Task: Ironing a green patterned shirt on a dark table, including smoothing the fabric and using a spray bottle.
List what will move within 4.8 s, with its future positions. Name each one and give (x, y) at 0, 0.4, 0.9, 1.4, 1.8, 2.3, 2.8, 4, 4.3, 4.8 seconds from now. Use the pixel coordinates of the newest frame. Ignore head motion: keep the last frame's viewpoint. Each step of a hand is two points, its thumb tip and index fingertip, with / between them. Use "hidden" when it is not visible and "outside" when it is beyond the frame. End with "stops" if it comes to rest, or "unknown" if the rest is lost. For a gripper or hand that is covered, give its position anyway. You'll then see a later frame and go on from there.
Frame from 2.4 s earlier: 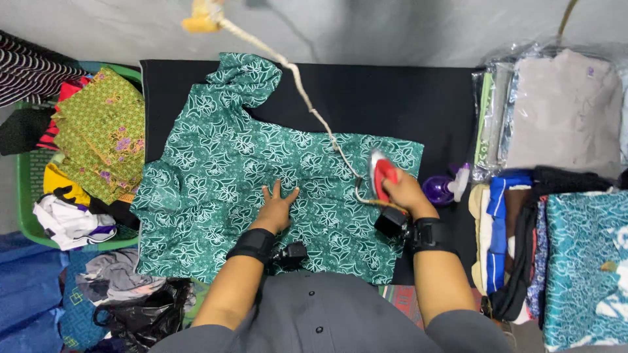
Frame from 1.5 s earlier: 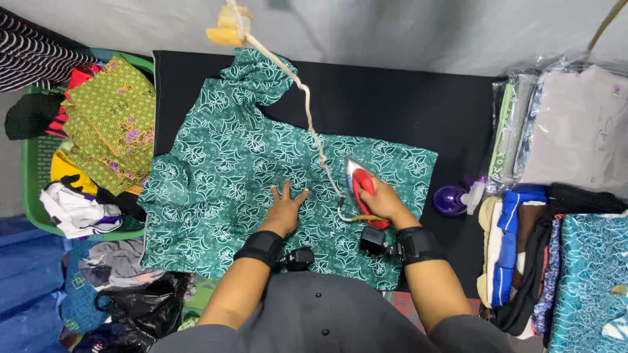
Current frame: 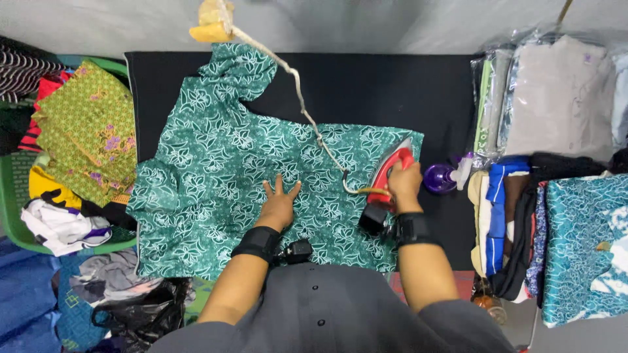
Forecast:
red and white iron: (392, 170) (400, 168) (385, 198) (342, 176) (367, 195) (383, 194) (355, 157) (310, 134) (295, 133) (272, 122)
green patterned shirt: (267, 181) (267, 181) (267, 181) (267, 181) (263, 175) (281, 164) (282, 167) (275, 171) (272, 179) (272, 178)
left hand: (280, 213)/(300, 182) (282, 214)/(300, 182) (287, 216)/(292, 176) (274, 211)/(268, 187) (274, 174)/(274, 163) (322, 133)/(320, 123) (308, 130)/(301, 120) (221, 106)/(217, 101) (198, 117)/(184, 107) (191, 111)/(176, 109)
right hand: (398, 160)/(406, 164) (406, 158)/(409, 153) (383, 201)/(381, 188) (344, 183)/(333, 170) (370, 204)/(366, 190) (387, 207)/(388, 201) (357, 164)/(360, 158) (310, 145)/(311, 136) (297, 143)/(296, 138) (268, 130)/(272, 125)

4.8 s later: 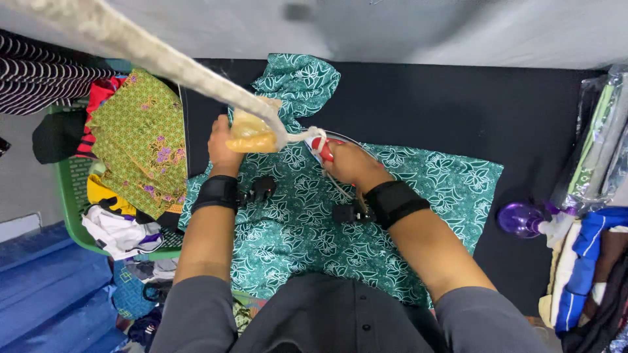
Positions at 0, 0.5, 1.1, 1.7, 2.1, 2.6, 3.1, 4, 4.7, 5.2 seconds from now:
red and white iron: (330, 152) (339, 153) (404, 180) (415, 200) (406, 177) (479, 209) (434, 255) (352, 217) (385, 247) (357, 239)
left hand: (244, 127)/(230, 123) (243, 128)/(232, 115) (330, 179)/(330, 147) (333, 206)/(334, 153) (334, 216)/(330, 163) (332, 221)/(330, 168) (308, 255)/(316, 229) (304, 241)/(301, 233) (305, 238)/(303, 231) (296, 239)/(292, 217)
right hand: (325, 162)/(329, 154) (335, 165)/(339, 152) (404, 187)/(412, 174) (405, 204)/(405, 185) (403, 180)/(411, 167) (487, 209)/(490, 202) (438, 271)/(435, 258) (355, 226)/(349, 209) (391, 264)/(390, 249) (364, 255)/(364, 245)

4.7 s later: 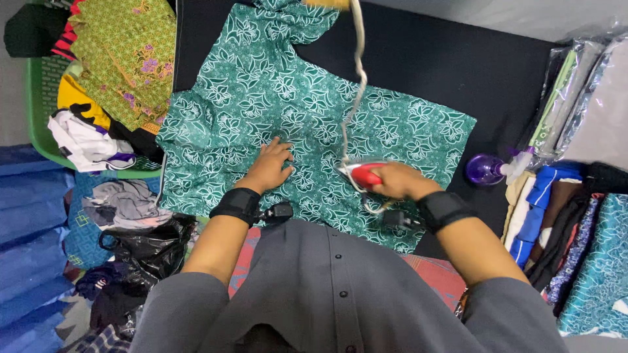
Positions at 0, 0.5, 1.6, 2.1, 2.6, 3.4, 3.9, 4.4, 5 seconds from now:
red and white iron: (369, 176) (344, 167) (333, 133) (385, 154) (314, 107) (322, 92) (332, 89) (413, 140) (437, 150)
left hand: (292, 171)/(290, 165) (283, 171)/(280, 150) (281, 172)/(282, 147) (284, 170)/(284, 140) (280, 166)/(281, 137) (233, 67)/(207, 45) (236, 63)/(222, 40) (317, 134)/(318, 100) (317, 167)/(321, 133)
right hand: (374, 191)/(374, 179) (349, 181)/(349, 174) (333, 136)/(335, 126) (389, 159)/(388, 146) (315, 108)/(319, 98) (324, 101)/(326, 92) (333, 99)/(338, 92) (415, 140)/(423, 137) (440, 145)/(445, 148)

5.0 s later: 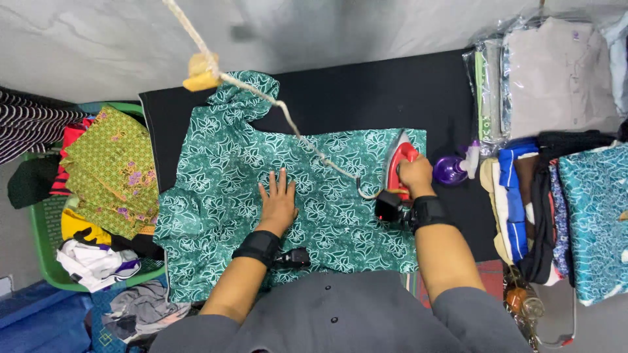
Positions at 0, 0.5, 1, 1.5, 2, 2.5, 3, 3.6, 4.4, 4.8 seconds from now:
red and white iron: (401, 165) (375, 201) (309, 187) (337, 198) (289, 189) (288, 187) (257, 181) (340, 180) (261, 151) (265, 155)
green patterned shirt: (283, 194) (283, 194) (283, 194) (283, 194) (283, 194) (284, 182) (279, 180) stops
left hand: (297, 212)/(291, 180) (264, 218)/(258, 208) (260, 231)/(250, 204) (256, 220)/(251, 204) (233, 206)/(223, 196) (201, 195)/(192, 197) (190, 193)/(175, 192) (195, 178)/(189, 178) (188, 138)/(179, 136) (186, 154)/(177, 161)
right hand: (401, 160)/(408, 160) (380, 210)/(373, 200) (315, 192)/(302, 180) (347, 209)/(339, 203) (294, 196)/(286, 185) (296, 197)/(290, 191) (262, 187)/(261, 177) (345, 186)/(343, 171) (263, 159)/(266, 147) (268, 162)/(270, 158)

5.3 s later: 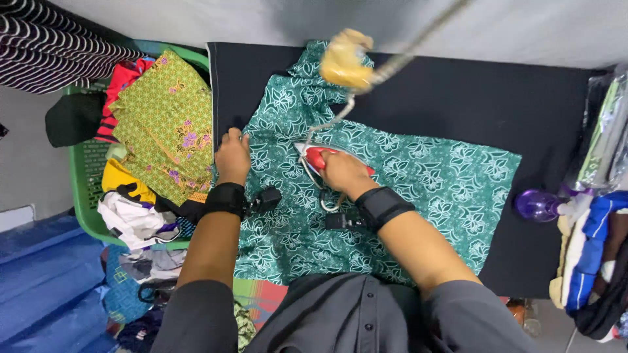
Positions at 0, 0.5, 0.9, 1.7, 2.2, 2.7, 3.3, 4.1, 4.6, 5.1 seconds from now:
red and white iron: (323, 159) (406, 170) (357, 146) (464, 198) (443, 216) (382, 213) (426, 228) (464, 222) (438, 227) (448, 201)
green patterned shirt: (341, 184) (326, 191) stops
left hand: (248, 136)/(240, 137) (323, 196)/(321, 165) (327, 209)/(325, 163) (324, 213)/(323, 171) (307, 226)/(301, 202) (303, 228)/(304, 202) (309, 222)/(305, 199) (312, 219)/(309, 196) (313, 219)/(307, 196) (315, 223)/(307, 198)
right hand: (325, 170)/(327, 161) (407, 175)/(407, 162) (358, 153)/(358, 141) (468, 199)/(470, 192) (444, 221)/(440, 210) (390, 225)/(380, 207) (428, 236)/(427, 222) (468, 218)/(475, 212) (438, 232)/(439, 224) (450, 195)/(461, 192)

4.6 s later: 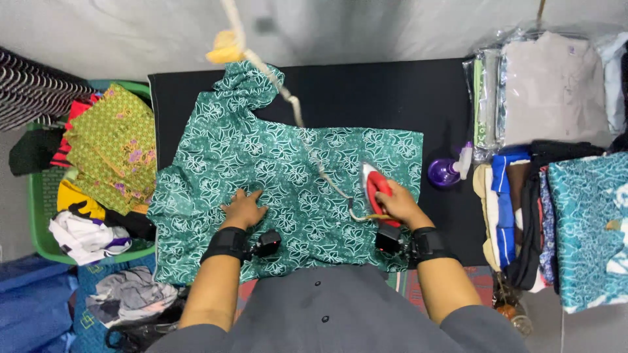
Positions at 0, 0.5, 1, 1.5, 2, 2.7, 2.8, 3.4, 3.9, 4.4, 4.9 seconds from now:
red and white iron: (378, 191) (383, 169) (372, 190) (326, 162) (405, 174) (404, 199) (395, 202) (324, 192) (309, 194) (317, 180) (309, 175)
left hand: (267, 209)/(260, 191) (270, 213)/(260, 193) (274, 211)/(261, 195) (273, 211)/(260, 195) (284, 213)/(260, 194) (279, 208)/(257, 192) (275, 211)/(258, 192) (255, 225)/(239, 201) (254, 231)/(235, 206) (256, 225)/(239, 201) (253, 224)/(239, 201)
right hand: (377, 195)/(379, 190) (382, 163)/(393, 159) (372, 192)/(372, 180) (322, 155)/(335, 154) (407, 161)/(419, 166) (404, 198)/(405, 195) (396, 204)/(395, 193) (329, 203)/(321, 193) (314, 205)/(310, 198) (320, 185)/(315, 174) (311, 174)/(311, 166)

